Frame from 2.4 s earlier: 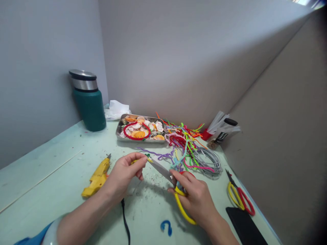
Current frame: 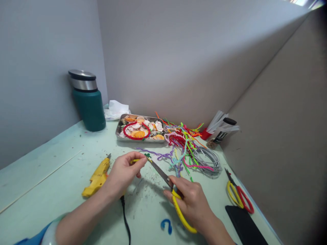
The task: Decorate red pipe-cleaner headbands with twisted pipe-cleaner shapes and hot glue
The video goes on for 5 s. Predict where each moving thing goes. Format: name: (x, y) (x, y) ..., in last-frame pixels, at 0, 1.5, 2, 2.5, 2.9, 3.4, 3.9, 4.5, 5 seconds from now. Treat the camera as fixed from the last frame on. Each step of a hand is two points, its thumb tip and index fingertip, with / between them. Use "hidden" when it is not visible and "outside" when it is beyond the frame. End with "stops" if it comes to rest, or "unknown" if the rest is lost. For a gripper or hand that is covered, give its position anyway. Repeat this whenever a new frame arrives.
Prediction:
large scissors with red and yellow handles: (173, 187) (175, 186) (170, 189) (169, 190) (169, 190) (170, 188) (171, 189) (179, 171) (192, 178)
short yellow pipe cleaner: (142, 160) (144, 161) (142, 161) (142, 162) (142, 163) (142, 161) (144, 160) (144, 161) (143, 168)
left hand: (148, 158)/(147, 161) (146, 160)/(148, 162) (144, 160)/(145, 162) (143, 161)/(144, 163) (142, 160)/(144, 163) (144, 161)/(146, 163) (142, 159)/(144, 162) (150, 161)/(149, 165) (152, 166)/(151, 171)
right hand: (167, 193)/(168, 182) (166, 199)/(171, 187) (162, 194)/(168, 190) (163, 190)/(168, 191) (163, 190)/(167, 190) (161, 194)/(167, 187) (163, 190)/(168, 188) (176, 169)/(173, 163) (165, 165)/(163, 171)

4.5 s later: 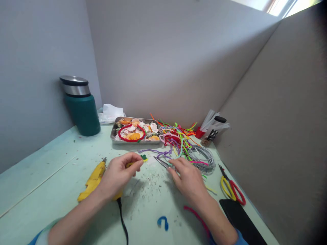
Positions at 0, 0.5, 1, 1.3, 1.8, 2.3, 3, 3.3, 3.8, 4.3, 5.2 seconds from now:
large scissors with red and yellow handles: (173, 169) (184, 174) stops
short yellow pipe cleaner: (139, 162) (139, 168) (150, 169) (148, 168) (151, 167) (157, 168) (154, 169) (152, 170) (150, 173) stops
left hand: (144, 161)/(144, 165) (147, 166)/(146, 171) (150, 167)/(151, 165) (145, 158)/(149, 163) (148, 165)/(146, 170) (152, 171)/(152, 177) (153, 170)/(149, 177) (151, 171)/(147, 179) (151, 169)/(147, 181) (152, 170)/(149, 179) (146, 172)/(147, 179)
right hand: (170, 168)/(168, 163) (160, 164)/(158, 171) (156, 170)/(151, 167) (157, 169)/(155, 174) (159, 169)/(159, 176) (155, 169)/(155, 174) (154, 176)/(154, 163) (153, 176)/(153, 164) (154, 174)/(151, 174) (154, 175)/(150, 172) (155, 173)/(153, 175)

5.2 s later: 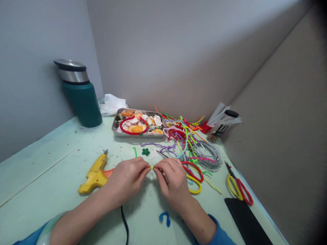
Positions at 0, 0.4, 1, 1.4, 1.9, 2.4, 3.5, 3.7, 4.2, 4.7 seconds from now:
left hand: (149, 168)/(149, 174) (151, 164)/(151, 173) (147, 167)/(149, 171) (153, 165)/(151, 172) (146, 167)/(150, 167) (148, 168)/(147, 172) (148, 166)/(150, 169) (148, 166)/(147, 172) (150, 164)/(147, 170) (150, 158)/(147, 164)

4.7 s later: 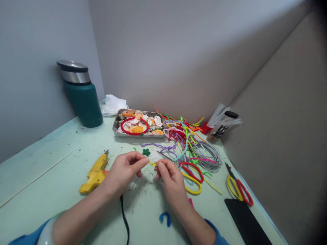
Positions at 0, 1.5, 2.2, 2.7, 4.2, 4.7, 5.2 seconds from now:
left hand: (151, 159)/(147, 164) (153, 162)/(150, 169) (148, 166)/(150, 168) (152, 163)/(150, 169) (154, 166)/(151, 171) (151, 166)/(153, 169) (150, 166)/(150, 172)
right hand: (160, 164)/(156, 168) (153, 169)/(155, 177) (157, 170)/(155, 174) stops

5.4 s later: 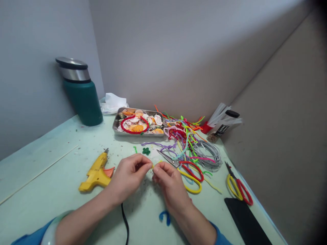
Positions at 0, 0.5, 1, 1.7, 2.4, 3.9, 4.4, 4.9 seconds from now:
short yellow pipe cleaner: (154, 165) (153, 165) (152, 167) (153, 165) (154, 167) (121, 138) (114, 139) (125, 149)
yellow hot glue gun: (96, 174) (96, 174) (96, 174) (96, 174) (96, 174) (97, 183) (163, 153) (157, 163)
left hand: (152, 164)/(152, 169) (151, 164)/(154, 166) (151, 167)/(150, 171) (155, 163)/(153, 168) (154, 163)/(151, 174) (121, 137)/(123, 140) (113, 140)/(115, 137) (126, 150)/(127, 147)
right hand: (155, 167)/(156, 173) (155, 167)/(157, 173) (158, 169)/(153, 167) (156, 171)/(153, 167) (157, 170)/(155, 170) (110, 195)/(110, 179) (161, 166)/(159, 170) (152, 176)/(147, 172)

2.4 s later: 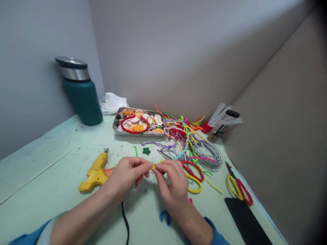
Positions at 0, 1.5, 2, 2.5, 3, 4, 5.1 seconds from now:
short yellow pipe cleaner: (154, 167) (121, 138) (113, 139) (125, 149) (127, 150) stops
yellow hot glue gun: (96, 174) (97, 182) (164, 153) (158, 163) (157, 164) (156, 168) (156, 169)
left hand: (154, 163)/(151, 174) (121, 137)/(123, 139) (113, 140)/(115, 136) (126, 150)/(127, 147) (126, 151)/(127, 147) (128, 149)/(130, 150) (127, 151)/(128, 154)
right hand: (157, 170)/(156, 170) (110, 195)/(110, 179) (161, 166)/(160, 170) (152, 176)/(147, 172) (150, 178)/(145, 174) (147, 181)/(144, 178) (147, 182)/(146, 178)

